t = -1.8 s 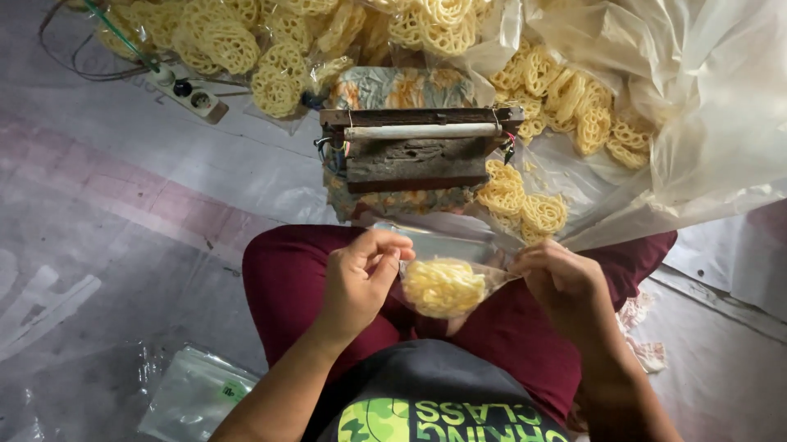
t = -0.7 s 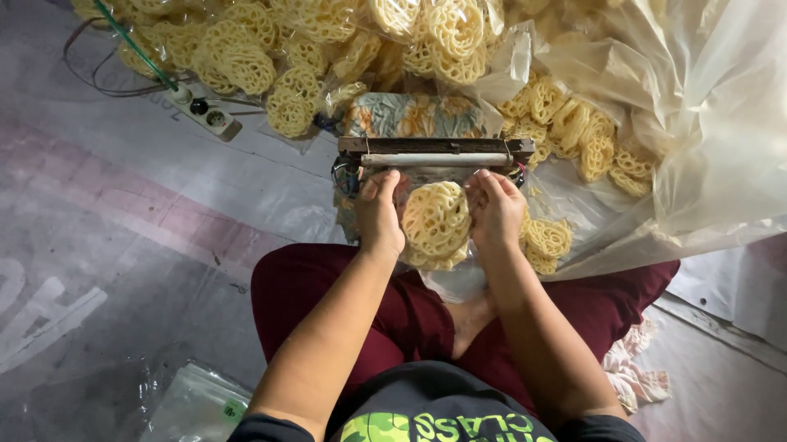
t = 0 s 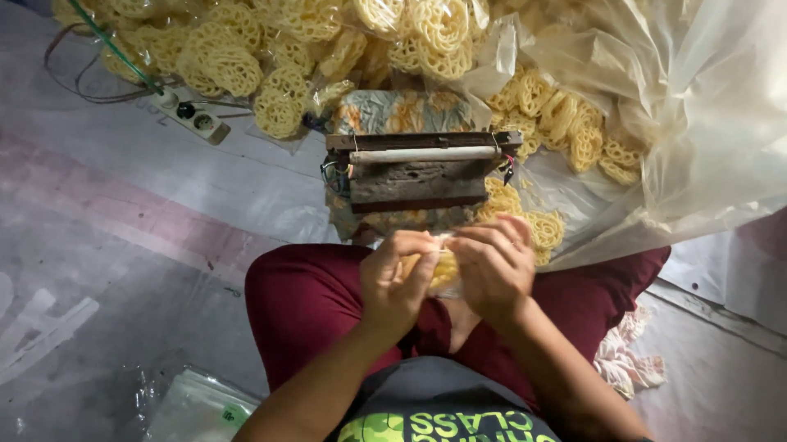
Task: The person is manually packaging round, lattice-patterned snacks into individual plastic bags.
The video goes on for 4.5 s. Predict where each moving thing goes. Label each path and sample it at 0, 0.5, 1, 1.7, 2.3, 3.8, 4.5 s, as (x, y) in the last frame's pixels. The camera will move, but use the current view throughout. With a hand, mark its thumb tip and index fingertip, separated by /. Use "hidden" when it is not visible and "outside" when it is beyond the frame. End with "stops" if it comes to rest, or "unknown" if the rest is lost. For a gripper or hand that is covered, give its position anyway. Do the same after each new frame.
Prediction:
clear bag of lattice snacks: (437, 266) (456, 315) (535, 407) hidden hidden hidden hidden
small clear plastic bag: hidden hidden hidden (448, 270) (461, 266) (505, 263) (493, 321)
handful of yellow lattice snacks: hidden hidden hidden hidden (561, 218) (584, 227) (589, 260)
left hand: (436, 252)/(434, 251) (414, 306)/(420, 302) (476, 338)/(485, 349) (438, 278)/(430, 260) (420, 267)/(419, 254) (464, 294)/(470, 265) (451, 299)/(467, 247)
right hand: (455, 251)/(442, 242) (561, 283)/(542, 286) (534, 380)/(547, 381) (560, 208)/(548, 190) (554, 221)/(562, 213) (617, 256)/(594, 214) (611, 303)/(602, 266)

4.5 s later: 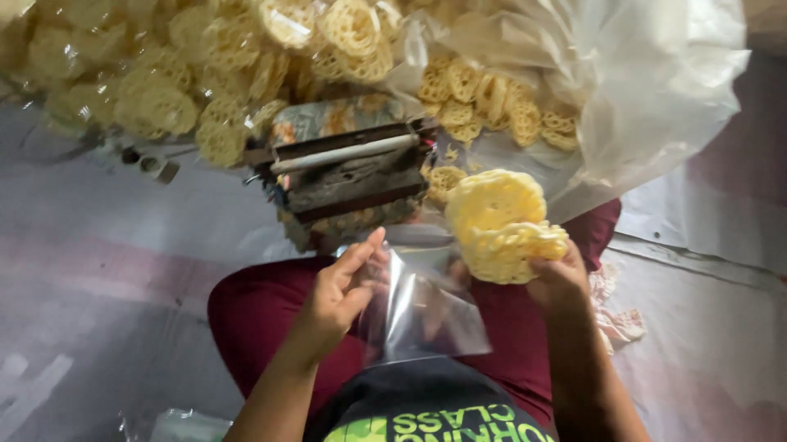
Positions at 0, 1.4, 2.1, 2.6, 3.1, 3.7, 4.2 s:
small clear plastic bag: (421, 301) (391, 276) (405, 279) (419, 277) (418, 294) (435, 331) (427, 308)
handful of yellow lattice snacks: (504, 226) (470, 285) (429, 300) (433, 280) (417, 294) (433, 331) (425, 308)
left hand: (373, 288)/(381, 235) (376, 262)/(387, 263) (401, 283)/(418, 253) (396, 278)/(415, 247) (410, 285)/(417, 224) (424, 294)/(440, 291) (426, 294)/(435, 277)
right hand: (529, 262)/(519, 229) (516, 332)/(488, 287) (459, 330)/(439, 313) (451, 299)/(447, 275) (442, 279)/(432, 257) (442, 306)/(432, 290) (457, 257)/(453, 266)

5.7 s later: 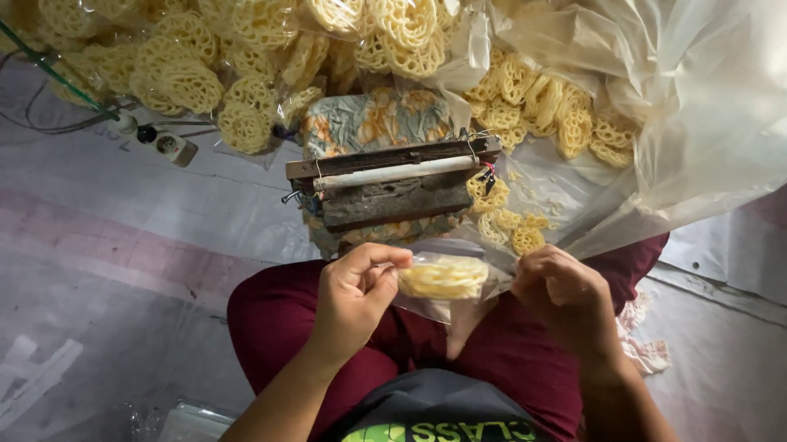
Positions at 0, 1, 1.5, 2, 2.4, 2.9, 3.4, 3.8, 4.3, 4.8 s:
small clear plastic bag: (448, 280) (412, 246) (413, 244) (428, 293) (424, 297) (399, 327) (240, 39) outside hidden hidden
handful of yellow lattice snacks: (443, 277) (410, 236) (412, 235) (427, 297) (424, 297) (405, 328) (241, 36) outside hidden hidden
heap of loose lattice snacks: (544, 104) (544, 104) (544, 104) (544, 104) (544, 104) (544, 104) (544, 104) (544, 104) (541, 101) (559, 110)
left hand: (397, 268)/(409, 259) (362, 191)/(370, 194) (359, 191)/(366, 193) (410, 291)/(416, 290) (386, 309)/(390, 296) (440, 366)/(412, 325) (176, 229)/(271, 153) (414, 328)/(408, 291) (375, 297)/(360, 282) (379, 289)/(364, 276)
right hand: (512, 278)/(515, 286) (455, 179)/(452, 179) (457, 178)/(452, 178) (474, 280)/(459, 276) (504, 346)/(520, 297) (482, 390)/(467, 316) (562, 269)/(543, 225) (538, 161)/(539, 152) (458, 82)/(466, 39) (496, 125)/(496, 122)

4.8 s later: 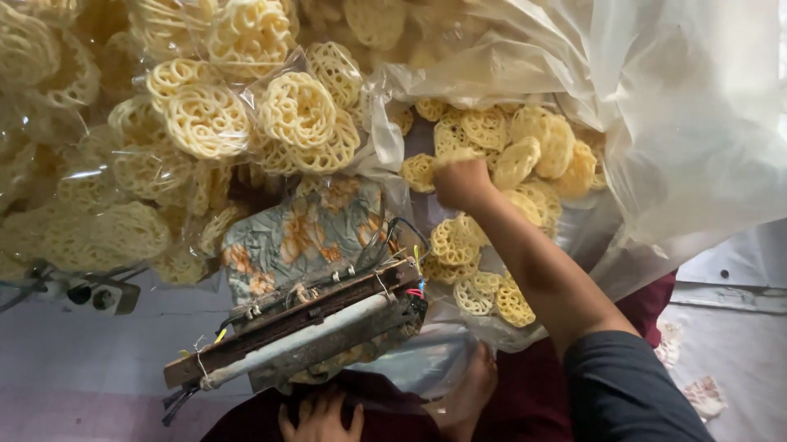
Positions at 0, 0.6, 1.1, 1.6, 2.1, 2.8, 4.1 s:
small clear plastic bag: hidden hidden (399, 378) (411, 377) (405, 429) (369, 421) outside
handful of yellow lattice snacks: hidden hidden hidden hidden (528, 242) (518, 241) outside
heap of loose lattice snacks: (510, 153) (524, 166) (496, 194) (501, 226) stops
pink and white rag: (689, 374) (689, 374) (689, 374) (689, 374) (636, 394) (665, 397) (665, 397)
left hand: (360, 406)/(343, 391) (357, 403)/(341, 389) (357, 404)/(340, 390) (397, 397)/(376, 357) (385, 404)/(386, 379) outside/(408, 434) outside
right hand: (446, 186)/(447, 180) (451, 218)/(460, 208) (484, 178)/(507, 168) (609, 278)/(612, 262) (618, 413)/(616, 398) (532, 263)/(522, 227) outside/(561, 409)

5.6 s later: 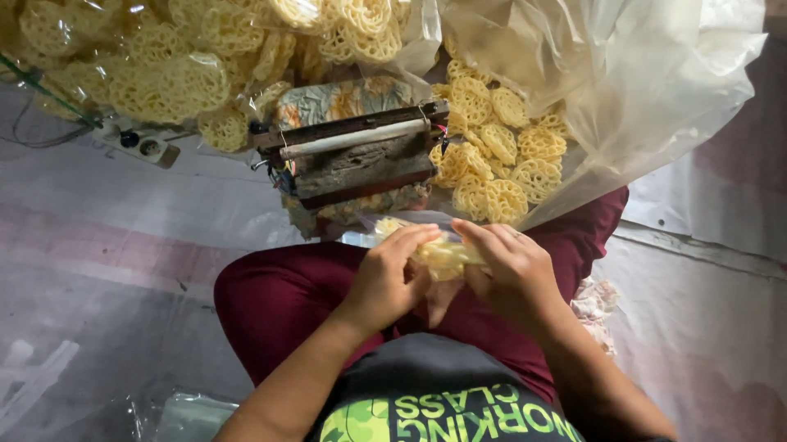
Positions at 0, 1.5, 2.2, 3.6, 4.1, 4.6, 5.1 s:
small clear plastic bag: (430, 255) (406, 310) (402, 237) (374, 202) (375, 200) (377, 197) (431, 221)
handful of yellow lattice snacks: (439, 254) (406, 310) (401, 240) (374, 202) (374, 198) (374, 197) (431, 220)
left hand: (426, 268)/(442, 234) (400, 272)/(413, 252) (359, 222)/(365, 214) (318, 164)/(324, 171) (320, 157)/(325, 162) (343, 176)/(350, 178) (415, 200)/(419, 204)
right hand: (466, 264)/(454, 227) (419, 260)/(422, 262) (466, 213)/(456, 214) (411, 147)/(409, 150) (412, 140)/(412, 144) (413, 155)/(415, 147) (441, 190)/(434, 192)

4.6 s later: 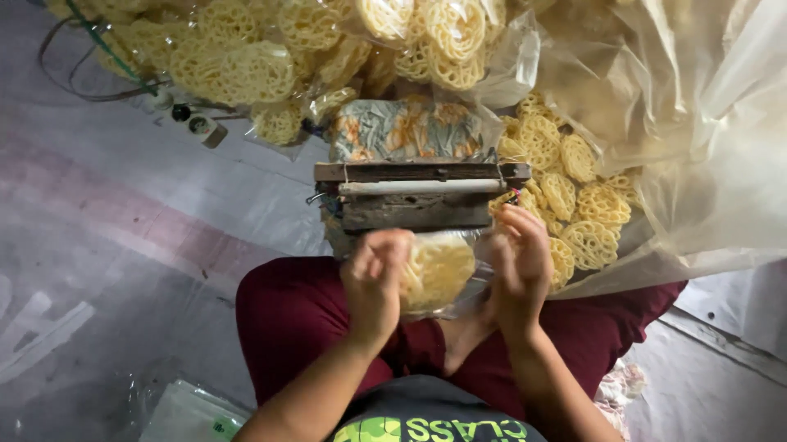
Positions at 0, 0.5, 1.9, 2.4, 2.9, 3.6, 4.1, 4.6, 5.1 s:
small clear plastic bag: (438, 271) (503, 336) hidden hidden hidden hidden hidden hidden hidden
handful of yellow lattice snacks: (435, 271) (503, 336) hidden hidden hidden hidden hidden hidden hidden
small clear plastic bag: hidden hidden (419, 278) (419, 278) (420, 284) (439, 298) (447, 302) (484, 264) (459, 297)
handful of yellow lattice snacks: hidden (606, 210) (606, 210) (606, 210) (607, 207) (595, 195) (608, 267) (537, 328) (566, 323)
left hand: (407, 242)/(413, 243) (490, 306)/(490, 307) (377, 344)/(386, 311) (437, 297)/(432, 270) (431, 301)/(408, 267) (419, 287)/(416, 259) (455, 306)/(467, 275) (421, 316)/(454, 286) (440, 344)/(440, 327)
right hand: (488, 235)/(491, 223) (523, 304)/(512, 300) (571, 304)/(563, 237) (573, 262)/(572, 247) (588, 229)/(623, 206) (567, 232)/(586, 204) (629, 290)/(661, 237) (569, 361)/(567, 281) (597, 350)/(614, 282)

